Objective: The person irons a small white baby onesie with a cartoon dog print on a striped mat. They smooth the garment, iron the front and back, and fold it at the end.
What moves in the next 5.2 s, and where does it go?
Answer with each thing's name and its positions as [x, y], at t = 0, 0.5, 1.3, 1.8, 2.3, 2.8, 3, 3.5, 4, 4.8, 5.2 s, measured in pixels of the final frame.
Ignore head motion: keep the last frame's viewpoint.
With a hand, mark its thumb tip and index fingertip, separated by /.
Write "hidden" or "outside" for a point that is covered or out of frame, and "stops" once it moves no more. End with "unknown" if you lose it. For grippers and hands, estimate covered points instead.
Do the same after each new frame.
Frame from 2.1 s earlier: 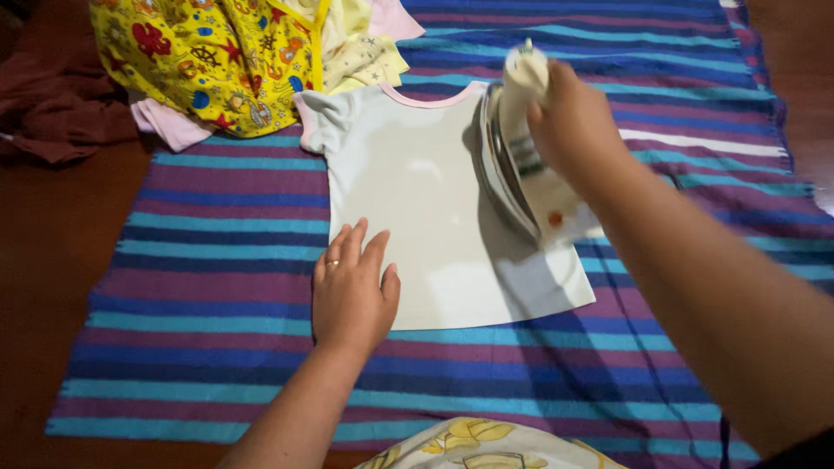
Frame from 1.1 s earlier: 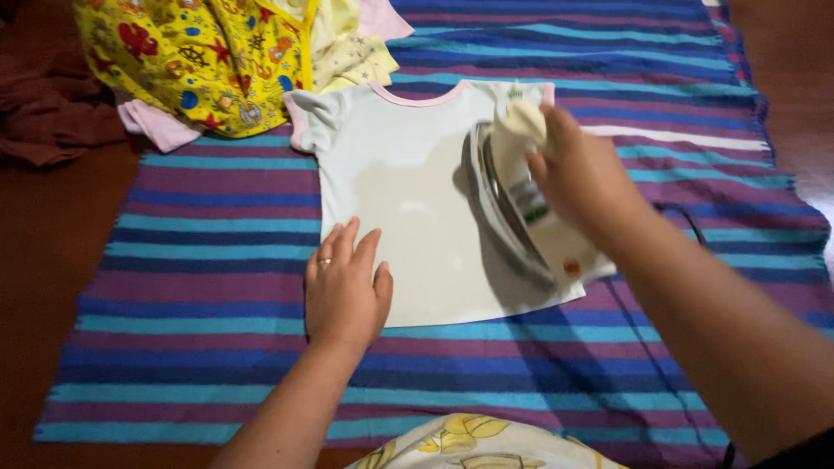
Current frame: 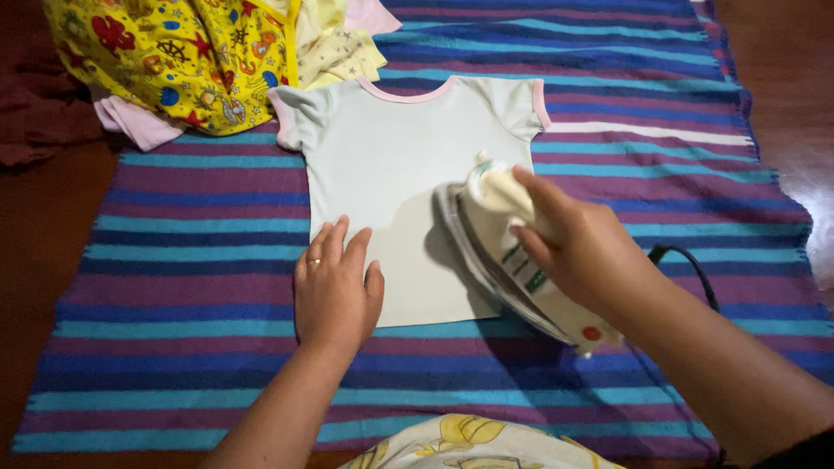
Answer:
cream electric clothes iron: [524, 264] [431, 153] [425, 194] [410, 203] [492, 294] [506, 135] [508, 140] [524, 271] [396, 218] [511, 277] [512, 139]
white baby shirt with pink trim and dog print: [420, 199] [419, 218] [424, 207] [429, 209] [425, 205] stops
left hand: [374, 267]/[363, 230] [375, 269]/[366, 232] [360, 270]/[343, 234] [328, 299]/[320, 274] [367, 266]/[356, 234] [368, 275]/[359, 243] [366, 274]/[357, 242] [338, 258]/[309, 223] [327, 307]/[319, 295] [338, 267]/[338, 244] [337, 268]/[335, 243]
right hand: [513, 234]/[516, 170] [414, 110]/[406, 58] [406, 164]/[384, 107] [382, 179]/[355, 125] [480, 281]/[460, 213] [502, 79]/[520, 51] [505, 89]/[520, 48] [512, 255]/[493, 188] [371, 195]/[346, 140] [508, 257]/[494, 192] [510, 90]/[524, 52]

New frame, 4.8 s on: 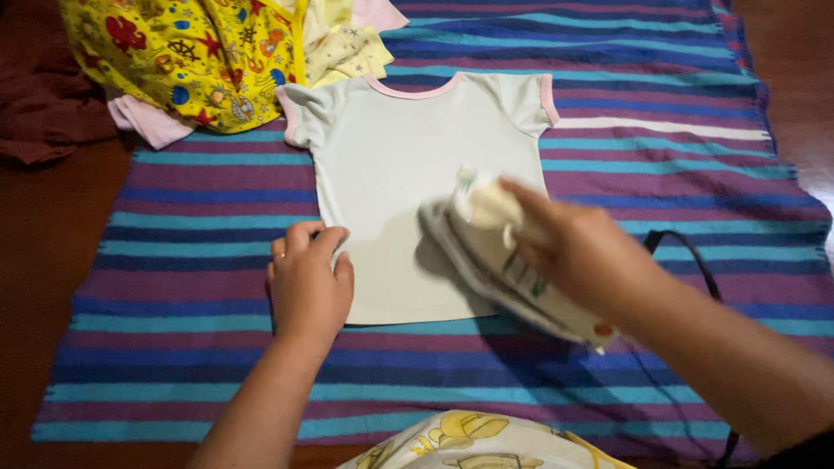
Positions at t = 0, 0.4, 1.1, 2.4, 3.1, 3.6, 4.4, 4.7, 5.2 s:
cream electric clothes iron: [516, 267] [517, 129] [535, 197] [539, 193] [542, 152] [538, 230] [390, 210] [417, 300] [415, 281]
white baby shirt with pink trim and dog print: [424, 198] [428, 199] [423, 197] [430, 202] [433, 204] [431, 208] [440, 213] [430, 198] [434, 189]
left hand: [343, 257]/[343, 235] [343, 258]/[341, 234] [341, 258]/[339, 235] [344, 263]/[341, 239] [346, 263]/[343, 241] [339, 264]/[335, 241] [314, 291]/[305, 271] [303, 290]/[303, 275] [311, 284]/[303, 278]
right hand: [514, 246]/[500, 181] [516, 78]/[530, 39] [541, 148]/[557, 100] [532, 148]/[548, 97] [560, 96]/[582, 69] [547, 180]/[563, 128] [369, 169]/[345, 115] [411, 272]/[367, 218] [401, 251]/[370, 196]

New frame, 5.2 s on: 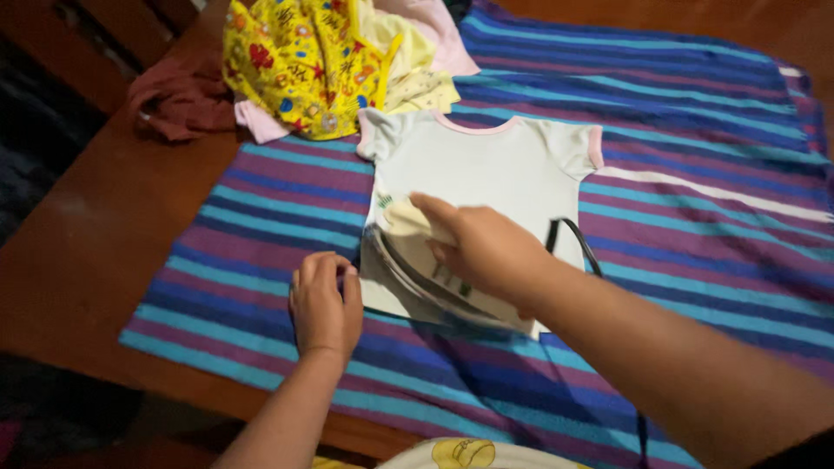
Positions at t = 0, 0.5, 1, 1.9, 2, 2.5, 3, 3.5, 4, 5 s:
cream electric clothes iron: [447, 270] [606, 241] [746, 138] [831, 233] stops
white baby shirt with pink trim and dog print: [476, 208] [478, 223] [473, 218] [479, 215] [483, 217] [464, 239] [446, 290] [446, 285] [446, 272] [467, 253]
left hand: [353, 272]/[347, 266] [367, 280]/[355, 264] [368, 279]/[356, 263] [386, 265]/[367, 260] [392, 259]/[373, 256] [344, 253]/[347, 253] [386, 286]/[388, 274] [518, 242]/[526, 208] [525, 226]/[530, 192] [565, 264]/[578, 225]
right hand: [438, 251]/[420, 201] [611, 199]/[629, 150] [787, 140]/[825, 104] [730, 306]/[746, 314] [635, 304]/[648, 310] [580, 304]/[589, 323] [577, 253]/[597, 266] [583, 198]/[591, 209] [560, 207]/[569, 190] [634, 291]/[627, 283]

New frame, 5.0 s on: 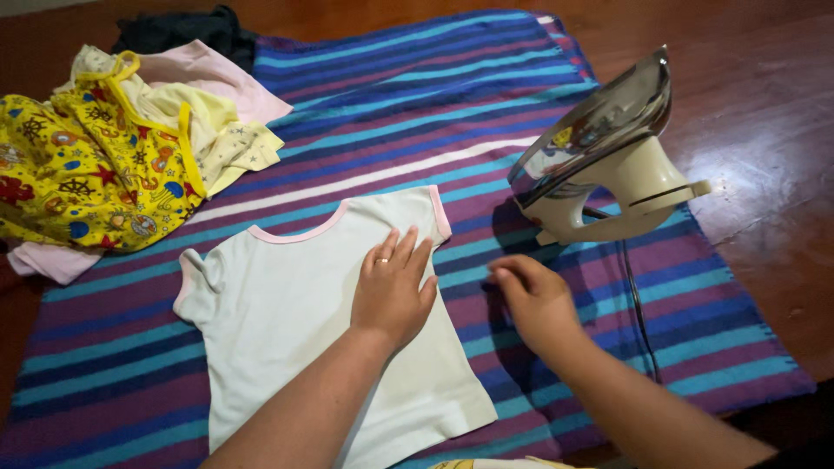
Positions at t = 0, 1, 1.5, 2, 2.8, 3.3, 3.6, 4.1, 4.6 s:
cream electric clothes iron: [606, 163] [590, 152] [484, 262] [438, 227] [441, 252] [399, 228] [434, 274] [388, 241] [431, 253]
white baby shirt with pink trim and dog print: [328, 319] [322, 328] [317, 353] [320, 358] [322, 345] [325, 349] [319, 341] [322, 349] [319, 337]
left hand: [432, 280]/[428, 238] [430, 280]/[426, 241] [385, 282]/[375, 247] [372, 290]/[362, 256] [355, 241]/[347, 203] [335, 257]/[321, 223] [328, 263]/[315, 228] stops
right hand: [500, 276]/[493, 270] [585, 190]/[594, 182] [479, 213]/[495, 199] [433, 183]/[438, 148] [426, 223]/[422, 179] [373, 190]/[370, 149] [418, 248]/[408, 201] [366, 207]/[349, 156] [410, 212]/[405, 163]

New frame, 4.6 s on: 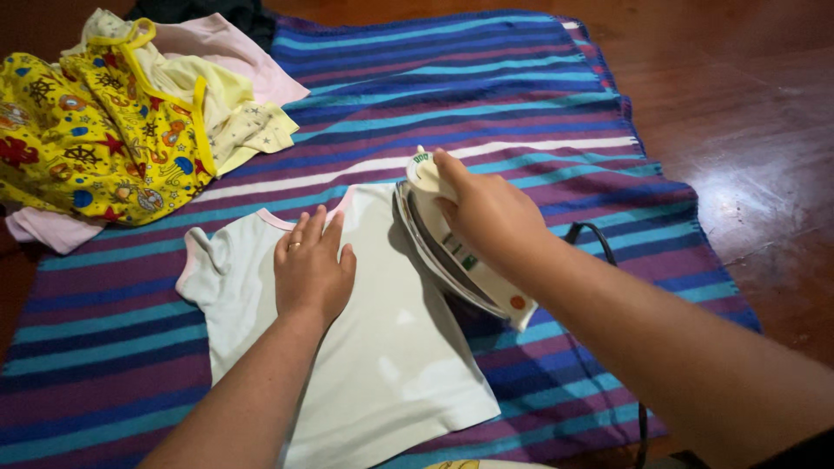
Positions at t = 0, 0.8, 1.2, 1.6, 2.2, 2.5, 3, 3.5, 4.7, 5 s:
cream electric clothes iron: [459, 248] [463, 264] [449, 200] [482, 198] [534, 183] [558, 134] [602, 181] [615, 197] stops
white baby shirt with pink trim and dog print: [336, 323] [341, 328] [336, 329] [336, 334] [343, 329] [342, 334] [345, 339] [350, 335] [405, 334] [429, 289]
left hand: [347, 249]/[337, 213] [349, 249]/[338, 214] [346, 251]/[335, 217] [345, 253]/[335, 218] [267, 256]/[261, 225] [246, 272]/[232, 241] [243, 266]/[206, 232] [267, 238]/[247, 239] [422, 258]/[424, 204] [389, 233]/[391, 234]
right hand: [441, 204]/[440, 154] [464, 221]/[450, 167] [453, 153]/[441, 107] [495, 145]/[490, 102] [566, 130]/[581, 108] [598, 103]/[618, 78] [622, 197]/[657, 181] [579, 273]/[617, 258] [366, 219]/[342, 229] [425, 147]/[402, 161]

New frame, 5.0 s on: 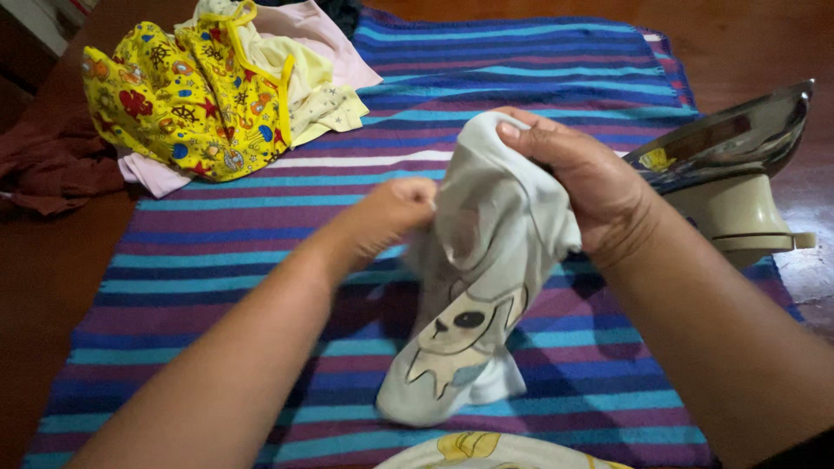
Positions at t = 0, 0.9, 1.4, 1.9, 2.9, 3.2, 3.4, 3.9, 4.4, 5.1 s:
cream electric clothes iron: [723, 176] [723, 176] [723, 176] [723, 176] [723, 176] [723, 176] [723, 176] [723, 176] [696, 167] [525, 271]
white baby shirt with pink trim and dog print: [480, 267] [402, 229] [368, 88] [376, 201] [372, 208] [371, 200] [371, 191] [377, 189] [374, 190] [363, 193]
left hand: [445, 211]/[445, 214] [323, 191]/[313, 178] [304, 144]/[279, 111] [323, 263]/[324, 245] [463, 287]/[464, 285] [461, 296]/[469, 280] [465, 294]/[480, 256] [479, 298]/[493, 258] [480, 304]/[495, 263] [449, 303]/[442, 262]
right hand: [503, 124]/[476, 137] [518, 133]/[514, 129] [550, 91]/[554, 84] [522, 229]/[528, 225] [471, 254]/[462, 235] [483, 270]/[481, 228] [496, 294]/[488, 252] [591, 292]/[630, 281] [668, 206]/[676, 198] [514, 232]/[546, 234]

